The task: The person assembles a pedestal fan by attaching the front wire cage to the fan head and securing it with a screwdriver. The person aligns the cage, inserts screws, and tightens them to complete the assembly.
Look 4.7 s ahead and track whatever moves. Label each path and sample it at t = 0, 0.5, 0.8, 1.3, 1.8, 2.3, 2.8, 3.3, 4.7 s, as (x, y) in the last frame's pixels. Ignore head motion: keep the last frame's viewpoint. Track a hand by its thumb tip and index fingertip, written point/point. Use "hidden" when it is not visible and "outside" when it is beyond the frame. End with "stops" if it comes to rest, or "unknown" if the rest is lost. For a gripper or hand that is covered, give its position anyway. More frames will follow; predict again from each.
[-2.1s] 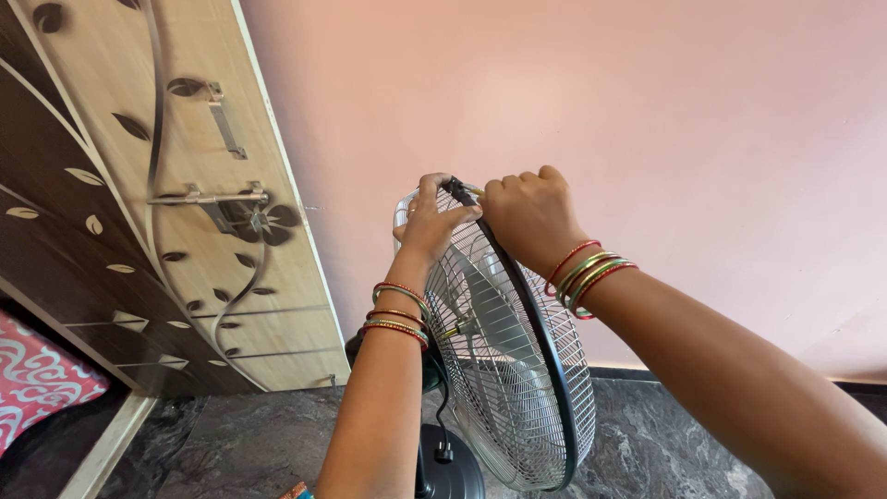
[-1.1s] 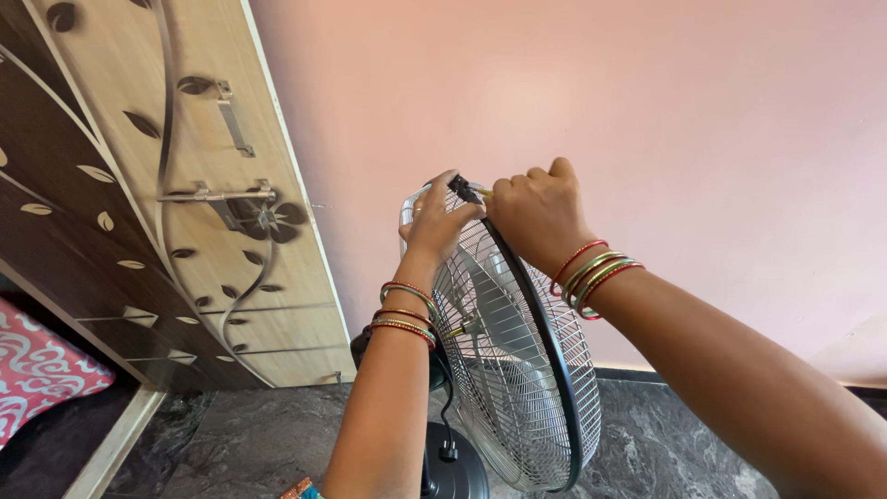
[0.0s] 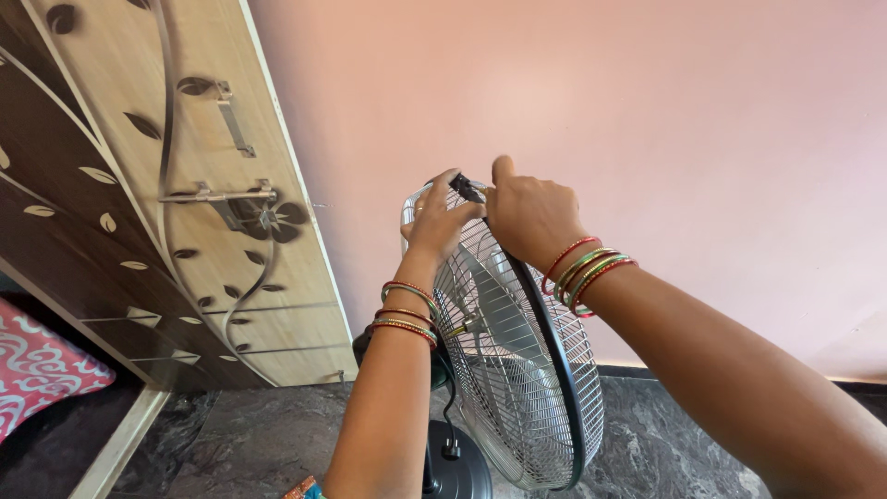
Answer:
right hand: (490, 195)/(512, 195) (498, 203)/(508, 206) (495, 204)/(511, 214) (503, 200)/(513, 203) (495, 202)/(499, 191) (493, 203)/(513, 207) (503, 203)/(508, 209) (492, 209)/(499, 186) (493, 196)/(509, 201)

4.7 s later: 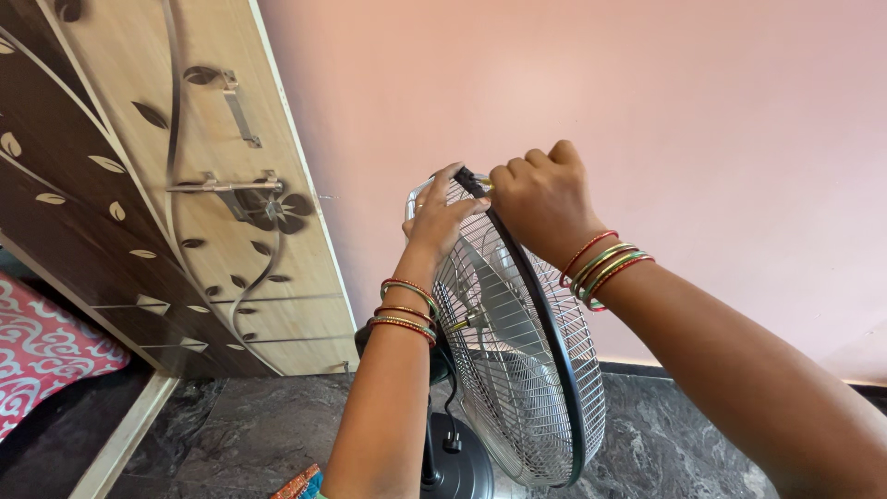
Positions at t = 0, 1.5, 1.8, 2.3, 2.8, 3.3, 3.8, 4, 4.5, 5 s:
right hand: (498, 191)/(514, 196) (499, 185)/(499, 183) (500, 188)/(501, 181) (506, 191)/(509, 176) (507, 190)/(503, 176) (513, 197)/(493, 183) (500, 206)/(501, 198) (503, 198)/(508, 203) (489, 197)/(503, 171) (503, 190)/(510, 197)

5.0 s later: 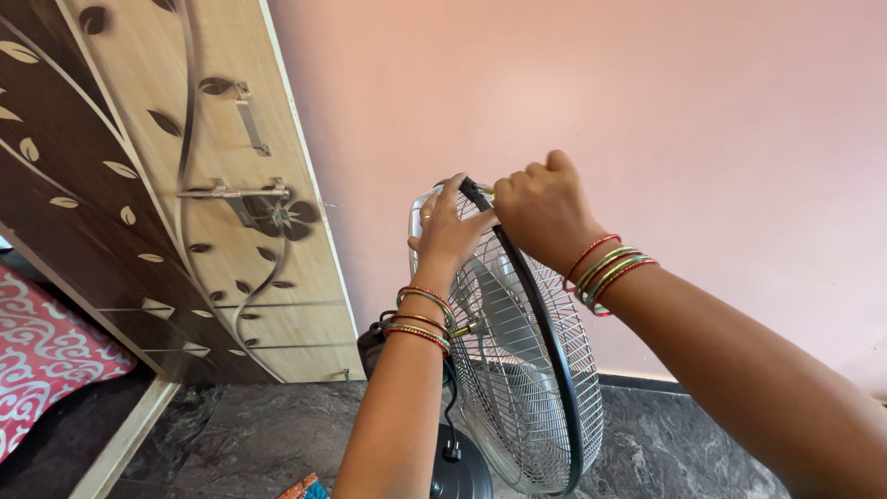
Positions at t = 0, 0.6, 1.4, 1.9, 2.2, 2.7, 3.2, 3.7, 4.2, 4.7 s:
right hand: (512, 198)/(519, 206) (505, 193)/(510, 196) (503, 203)/(508, 189) (529, 206)/(510, 195) (520, 207)/(500, 195) (516, 209)/(500, 194) (509, 209)/(499, 193) (500, 188)/(519, 196) (513, 206)/(519, 198) (516, 211)/(512, 202)

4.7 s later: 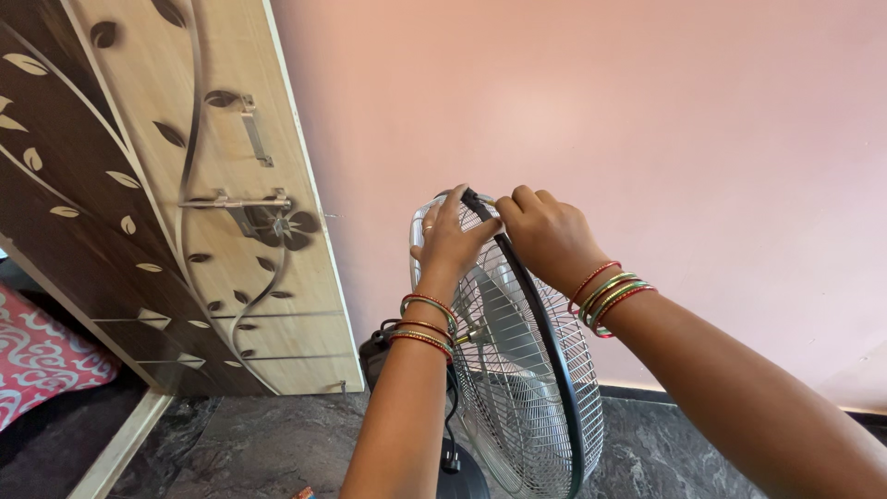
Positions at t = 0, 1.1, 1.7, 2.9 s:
yellow-handled screwdriver: (495, 204) (496, 204) (513, 205) (501, 214)
right hand: (513, 222)/(510, 213) (517, 213)/(522, 216) (518, 212)/(518, 196) (522, 231)/(518, 223)

